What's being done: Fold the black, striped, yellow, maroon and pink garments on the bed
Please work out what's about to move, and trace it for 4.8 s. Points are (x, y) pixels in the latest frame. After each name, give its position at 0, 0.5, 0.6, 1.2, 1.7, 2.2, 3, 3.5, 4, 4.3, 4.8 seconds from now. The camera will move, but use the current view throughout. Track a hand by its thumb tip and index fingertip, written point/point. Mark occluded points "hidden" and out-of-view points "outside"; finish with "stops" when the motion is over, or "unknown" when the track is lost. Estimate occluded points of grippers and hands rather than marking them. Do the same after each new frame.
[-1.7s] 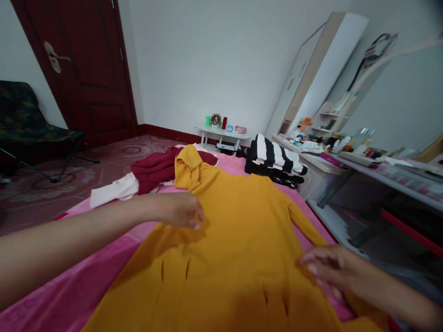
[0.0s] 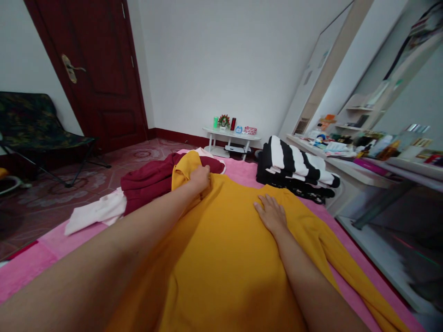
yellow long-sleeved dress: (232, 263) (230, 263) (230, 263) (230, 263) (240, 269) (240, 269) (240, 269) (240, 269) (240, 269) (228, 271) (224, 267)
left hand: (207, 177)/(208, 171) (207, 174)/(206, 169) (209, 182)/(207, 173) (210, 177)/(210, 180) (248, 202)/(245, 194) (236, 192)/(228, 184) unknown

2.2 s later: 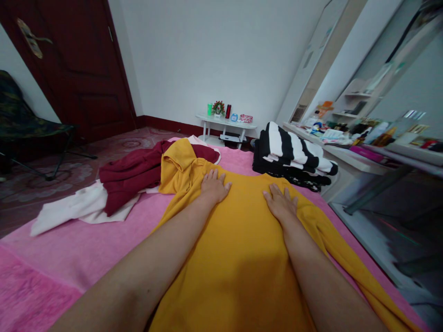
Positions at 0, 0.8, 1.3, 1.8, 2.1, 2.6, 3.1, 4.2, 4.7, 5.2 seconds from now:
yellow long-sleeved dress: (239, 256) (239, 256) (239, 256) (239, 256) (223, 263) (220, 259) (220, 267) (221, 288) (259, 278) (263, 256)
right hand: (265, 191)/(271, 185) (251, 195)/(256, 185) (247, 195)/(252, 185) (250, 198)/(256, 189) (249, 208)/(258, 198) (250, 210)/(256, 199) (238, 220)/(235, 222) (247, 181)/(248, 187) (271, 171)/(274, 172) (284, 205)/(283, 200)

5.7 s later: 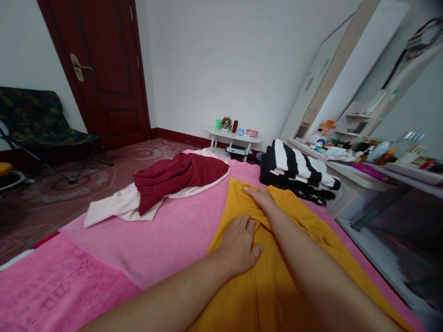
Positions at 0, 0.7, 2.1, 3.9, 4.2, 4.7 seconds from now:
yellow long-sleeved dress: (270, 272) (273, 265) (274, 289) (278, 320) (271, 271) (278, 272)
left hand: (263, 248)/(257, 223) (268, 257)/(266, 232) (242, 242)/(252, 246) (240, 204)/(246, 202) (244, 206)/(244, 206) (272, 204)/(265, 201)
right hand: (249, 187)/(253, 194) (251, 186)/(249, 181) outside (329, 293)/(313, 255) outside/(245, 321) (236, 309)/(221, 287)

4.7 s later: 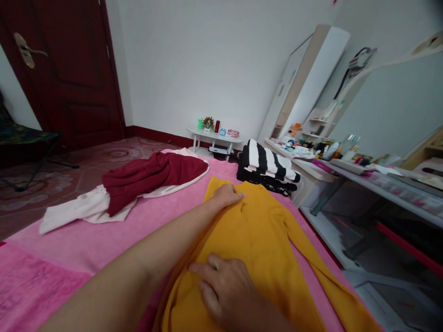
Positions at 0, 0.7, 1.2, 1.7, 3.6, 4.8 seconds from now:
yellow long-sleeved dress: (246, 254) (240, 253) (237, 262) (234, 266) (244, 285) (237, 298)
left hand: (243, 197)/(237, 195) (229, 188)/(225, 188) (229, 191)/(225, 190) (224, 208)/(225, 196) (241, 251)/(244, 230) (216, 217)/(224, 214)
right hand: (204, 287)/(191, 271) (220, 283)/(209, 293) (240, 320)/(203, 318) (241, 321)/(206, 312) (334, 292)/(338, 292) outside/(297, 303)

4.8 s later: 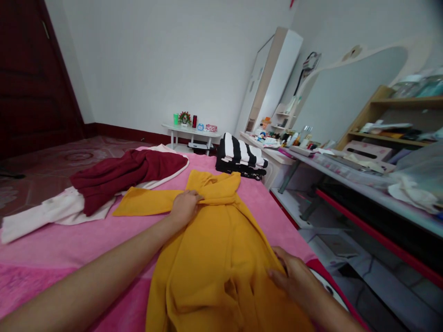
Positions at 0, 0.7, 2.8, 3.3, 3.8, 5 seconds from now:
yellow long-sleeved dress: (218, 258) (208, 235) (205, 227) (205, 230) (204, 229) (203, 242)
left hand: (198, 202)/(204, 199) (179, 197)/(189, 194) (187, 190)/(186, 191) (187, 190)/(186, 191) (186, 190)/(186, 190) (161, 191)/(155, 187)
right hand: (270, 268)/(261, 250) (237, 198)/(235, 197) unknown

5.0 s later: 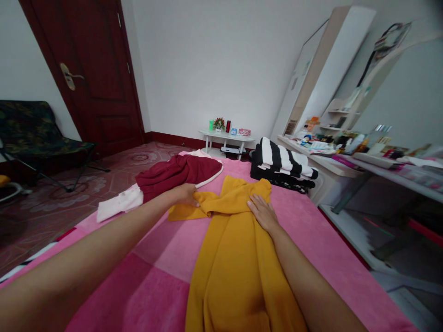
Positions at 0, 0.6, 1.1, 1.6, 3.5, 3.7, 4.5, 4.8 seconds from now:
yellow long-sleeved dress: (237, 256) (250, 266) (243, 254) (243, 254) (242, 244) (241, 249) (237, 247) (236, 249)
left hand: (199, 196)/(194, 192) (270, 308)/(279, 278) (242, 214)/(247, 203) (217, 230)/(234, 229) unknown
right hand: (249, 202)/(250, 196) (278, 196)/(264, 197) (256, 206)/(250, 198) (265, 222)/(250, 211) (268, 243)/(266, 230) (273, 232)/(275, 226) (261, 222)/(262, 218) (261, 233)/(253, 222)

